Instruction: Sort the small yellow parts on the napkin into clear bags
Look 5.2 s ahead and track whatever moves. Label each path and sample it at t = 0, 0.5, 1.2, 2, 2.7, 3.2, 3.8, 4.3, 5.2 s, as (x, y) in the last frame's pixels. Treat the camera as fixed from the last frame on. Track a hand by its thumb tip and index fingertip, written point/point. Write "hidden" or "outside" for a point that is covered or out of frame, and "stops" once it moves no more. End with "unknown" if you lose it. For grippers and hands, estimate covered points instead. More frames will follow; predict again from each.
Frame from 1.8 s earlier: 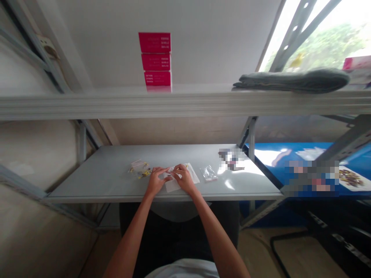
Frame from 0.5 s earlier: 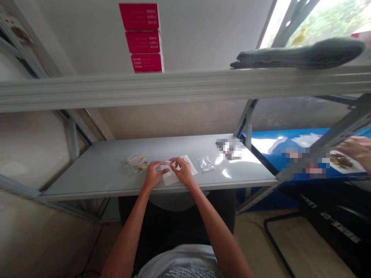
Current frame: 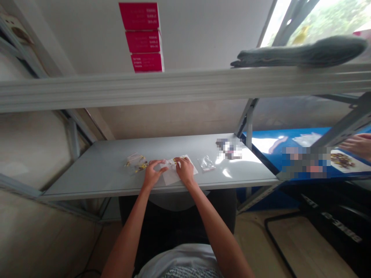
small clear zip bag: (163, 165) (164, 166) (164, 167) (164, 168) (157, 166) (164, 167) (161, 165) (161, 166) (169, 173)
right hand: (178, 163)/(173, 161) (179, 163)/(175, 161) (176, 163)/(173, 162) (172, 163)/(169, 164) (176, 163)/(174, 163) (171, 163)/(168, 164) (176, 163)/(173, 158) (176, 162)/(173, 162) (171, 163)/(172, 170)

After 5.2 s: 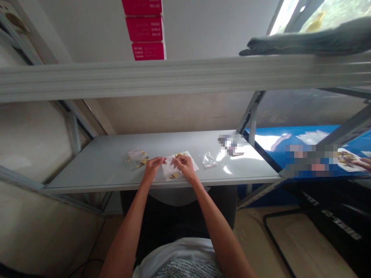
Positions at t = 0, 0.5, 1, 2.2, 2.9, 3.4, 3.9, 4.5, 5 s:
small clear zip bag: (170, 168) (169, 168) (170, 170) (168, 171) (164, 169) (139, 156) hidden hidden hidden
small clear zip bag: (208, 160) (208, 160) (208, 160) (208, 160) (208, 160) (206, 159) (207, 159) (162, 163) (165, 165)
left hand: (163, 159)/(165, 163) (165, 160)/(165, 164) (168, 162)/(167, 164) (167, 162)/(167, 164) (161, 158)/(162, 162) (145, 156)/(145, 150) (167, 164)/(165, 160) (162, 160)/(161, 153) (164, 163)/(160, 154)
right hand: (172, 158)/(173, 165) (170, 159)/(171, 158) (169, 161)/(169, 166) (169, 161)/(170, 166) (176, 158)/(174, 161) (203, 163)/(212, 152) (209, 161)/(211, 158) (164, 171)/(164, 165) (171, 163)/(171, 167)

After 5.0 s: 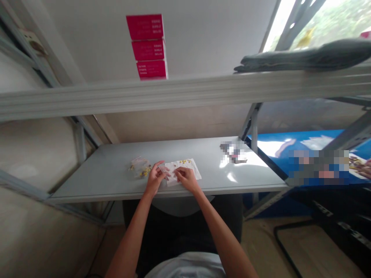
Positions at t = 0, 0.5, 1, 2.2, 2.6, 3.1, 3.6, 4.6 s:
left hand: (167, 172)/(163, 162) (179, 181)/(175, 164) (177, 181)/(173, 166) (176, 179)/(172, 165) (173, 175)/(168, 165) (173, 175)/(167, 165) (171, 174)/(166, 163) (180, 174)/(176, 163)
right hand: (174, 171)/(174, 176) (173, 172)/(176, 180) (174, 174)/(172, 175) (175, 169)/(174, 174) (177, 165)/(174, 165) (170, 170)/(169, 170) (184, 164)/(180, 164) (184, 163)/(182, 164)

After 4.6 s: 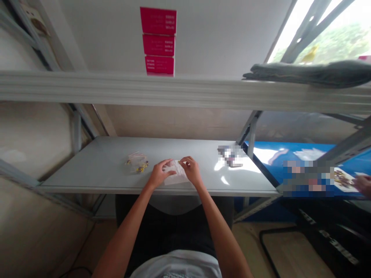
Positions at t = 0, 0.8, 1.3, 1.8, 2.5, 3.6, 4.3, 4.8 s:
right hand: (181, 162)/(179, 163) (186, 163)/(183, 161) (184, 164)/(181, 164) (172, 168)/(171, 169) (186, 162)/(182, 163) (184, 163)/(181, 161) (173, 166)/(170, 166) (181, 163)/(178, 164)

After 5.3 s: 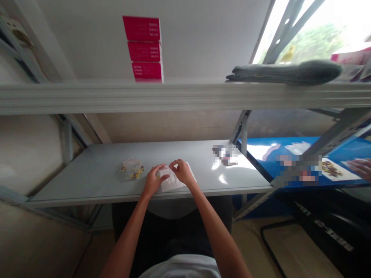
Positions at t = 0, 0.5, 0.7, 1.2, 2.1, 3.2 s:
small clear zip bag: (163, 172) (164, 172) (169, 177) (169, 178) stops
left hand: (169, 175)/(165, 165) (170, 175)/(164, 164) (160, 169)/(164, 165) (164, 169)/(166, 171) stops

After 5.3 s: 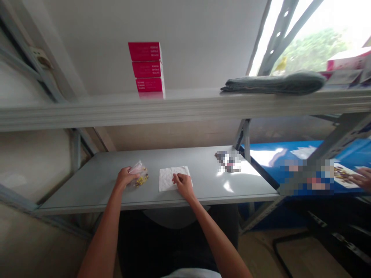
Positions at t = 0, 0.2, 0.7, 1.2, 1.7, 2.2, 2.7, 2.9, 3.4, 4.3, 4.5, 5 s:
bunch of clear bags of yellow parts: (138, 175) (142, 173) (169, 175) (201, 171) (199, 173) (205, 169) stops
small clear bag with yellow parts: hidden hidden hidden hidden hidden hidden hidden (194, 171) (166, 181) stops
left hand: (140, 175)/(135, 172) (144, 173)/(140, 167) (172, 173)/(166, 163) (164, 183)/(165, 177) (163, 184)/(166, 178) (165, 187)/(168, 180) (166, 186)/(168, 180) (167, 182)/(168, 175) (164, 176)/(165, 174) (169, 181)/(167, 184) stops
right hand: (173, 173)/(173, 183) (173, 174)/(171, 180) (172, 176)/(175, 167) (200, 170)/(204, 162) (206, 169)/(204, 164) (206, 169)/(205, 166) (203, 164)/(204, 164) (191, 163)/(192, 165) (173, 175)/(173, 180) (168, 183)/(169, 187) stops

